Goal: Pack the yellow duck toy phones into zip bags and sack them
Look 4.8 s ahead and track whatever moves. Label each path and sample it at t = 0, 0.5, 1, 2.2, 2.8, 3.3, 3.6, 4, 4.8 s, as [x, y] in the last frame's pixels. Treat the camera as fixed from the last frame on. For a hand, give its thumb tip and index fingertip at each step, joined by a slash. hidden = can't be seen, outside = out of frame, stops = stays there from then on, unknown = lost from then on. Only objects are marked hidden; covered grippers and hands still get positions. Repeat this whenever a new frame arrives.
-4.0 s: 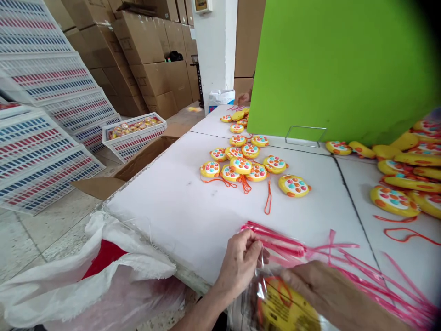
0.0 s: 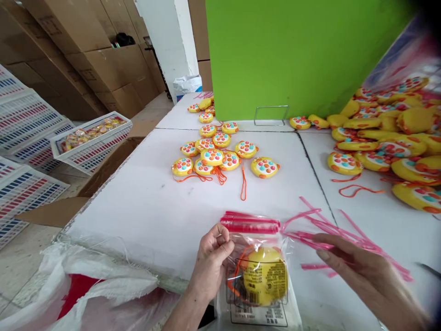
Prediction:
yellow duck toy phone: [265, 274] [152, 172] hidden hidden hidden hidden hidden hidden hidden
clear plastic bag: [257, 273] [138, 171] hidden hidden hidden hidden hidden hidden hidden
yellow duck toy phone: [265, 166] [265, 166] [265, 166] [265, 166] [265, 166] [260, 169] [267, 173] [273, 208] [288, 246]
left hand: [239, 242]/[226, 243] [129, 175]/[118, 171] [262, 278]/[263, 251] [310, 236]/[326, 223] [304, 210]/[309, 207] [256, 253]/[256, 240] [252, 244]/[255, 250] [252, 254]/[256, 236] [250, 243]/[255, 247]
right hand: [307, 249]/[299, 238] [322, 265]/[317, 258] [339, 271]/[330, 243] [376, 235]/[371, 231] [374, 211]/[368, 206] [270, 176]/[256, 159] [269, 173]/[268, 165] [274, 208]/[272, 198] [300, 240]/[283, 229]

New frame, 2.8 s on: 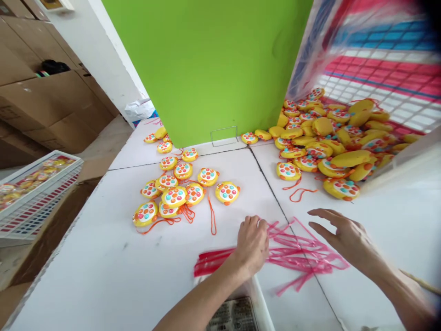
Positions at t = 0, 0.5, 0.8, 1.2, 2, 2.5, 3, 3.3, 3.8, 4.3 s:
yellow duck toy phone: [227, 191] [225, 195] [231, 199] [240, 242] [255, 286] [245, 259] [242, 272] [240, 274] outside outside
clear plastic bag: hidden hidden hidden hidden hidden [234, 324] [219, 329] [224, 327] [228, 330] outside
left hand: [265, 235]/[269, 229] [237, 292]/[234, 277] [231, 284]/[235, 291] [233, 295]/[232, 274] [226, 288]/[232, 290] [233, 310]/[237, 309] [194, 289]/[201, 291] [206, 284]/[211, 291] [209, 278]/[214, 292] [215, 287]/[222, 296]
right hand: [312, 222]/[309, 215] [234, 203]/[218, 190] [231, 204]/[228, 194] [237, 247]/[235, 236] [259, 286]/[247, 271] [246, 270]/[246, 241] [248, 279]/[245, 253] [246, 280]/[242, 255] [236, 299]/[248, 313] [217, 279]/[216, 289]

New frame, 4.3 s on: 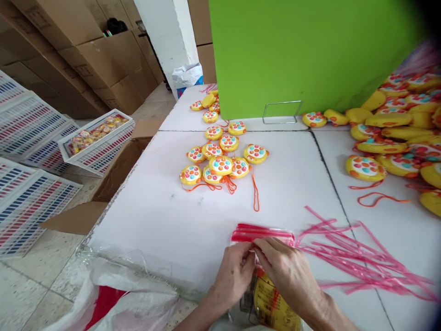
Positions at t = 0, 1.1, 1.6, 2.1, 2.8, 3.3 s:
yellow duck toy phone: [274, 303] [276, 294] [282, 298] [282, 300] [284, 288] [280, 286]
clear plastic bag: [265, 292] [270, 287] [274, 290] [274, 291] [275, 284] [280, 281]
left hand: [259, 254]/[266, 263] [255, 250]/[260, 257] [252, 252]/[252, 257] [252, 252]/[252, 255] [249, 258]/[241, 265] [250, 252]/[254, 252]
right hand: [261, 248]/[257, 256] [286, 242]/[283, 247] unknown

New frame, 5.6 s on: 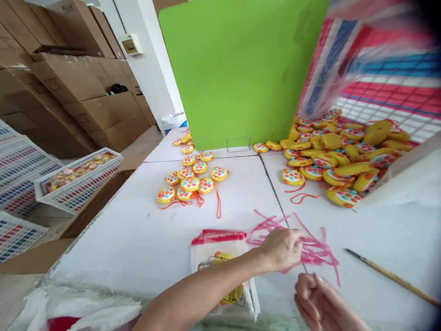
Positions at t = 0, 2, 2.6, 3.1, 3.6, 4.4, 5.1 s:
yellow duck toy phone: [229, 279] [236, 282] [97, 198] [85, 203] hidden hidden hidden
clear plastic bag: [224, 279] [230, 279] [95, 198] [84, 203] hidden hidden hidden
yellow duck toy phone: [189, 184] [189, 184] [189, 184] [191, 185] [214, 190] [244, 238] [228, 238]
right hand: [308, 273]/[300, 300] [258, 275]/[261, 270] unknown

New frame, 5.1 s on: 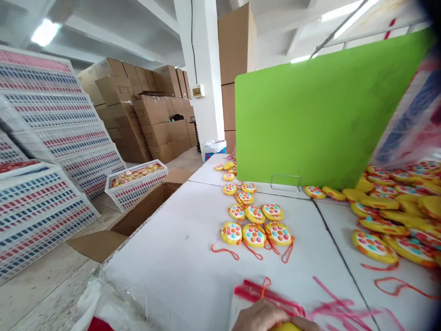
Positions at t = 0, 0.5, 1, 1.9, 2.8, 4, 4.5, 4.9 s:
yellow duck toy phone: [290, 312] [274, 303] [294, 297] [294, 309] outside outside outside outside

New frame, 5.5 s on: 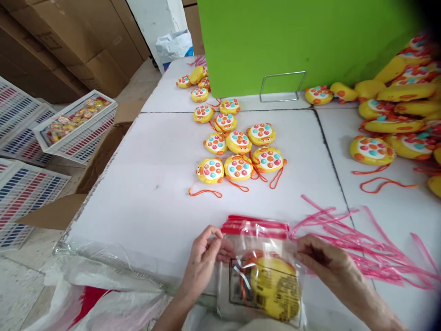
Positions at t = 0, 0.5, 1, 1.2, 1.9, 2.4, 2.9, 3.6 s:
yellow duck toy phone: [275, 287] [266, 277] [266, 280] [268, 284] [250, 282] [21, 132] hidden hidden
clear plastic bag: [263, 279] [261, 267] [259, 275] [261, 276] [247, 271] [2, 121] hidden hidden
yellow duck toy phone: [268, 159] [268, 159] [268, 159] [268, 159] [268, 159] [265, 157] [276, 176] [258, 205]
left hand: [224, 236]/[221, 241] [249, 237]/[251, 240] [237, 233]/[239, 236] [238, 234]/[236, 240] [213, 260]/[202, 261] [120, 211]/[116, 205] unknown
right hand: [297, 251]/[302, 258] [293, 253]/[292, 255] [292, 250]/[296, 254] [292, 247]/[295, 253] [288, 260]/[285, 271] [276, 171]/[261, 152] [278, 171]/[270, 169] [261, 215]/[261, 194]

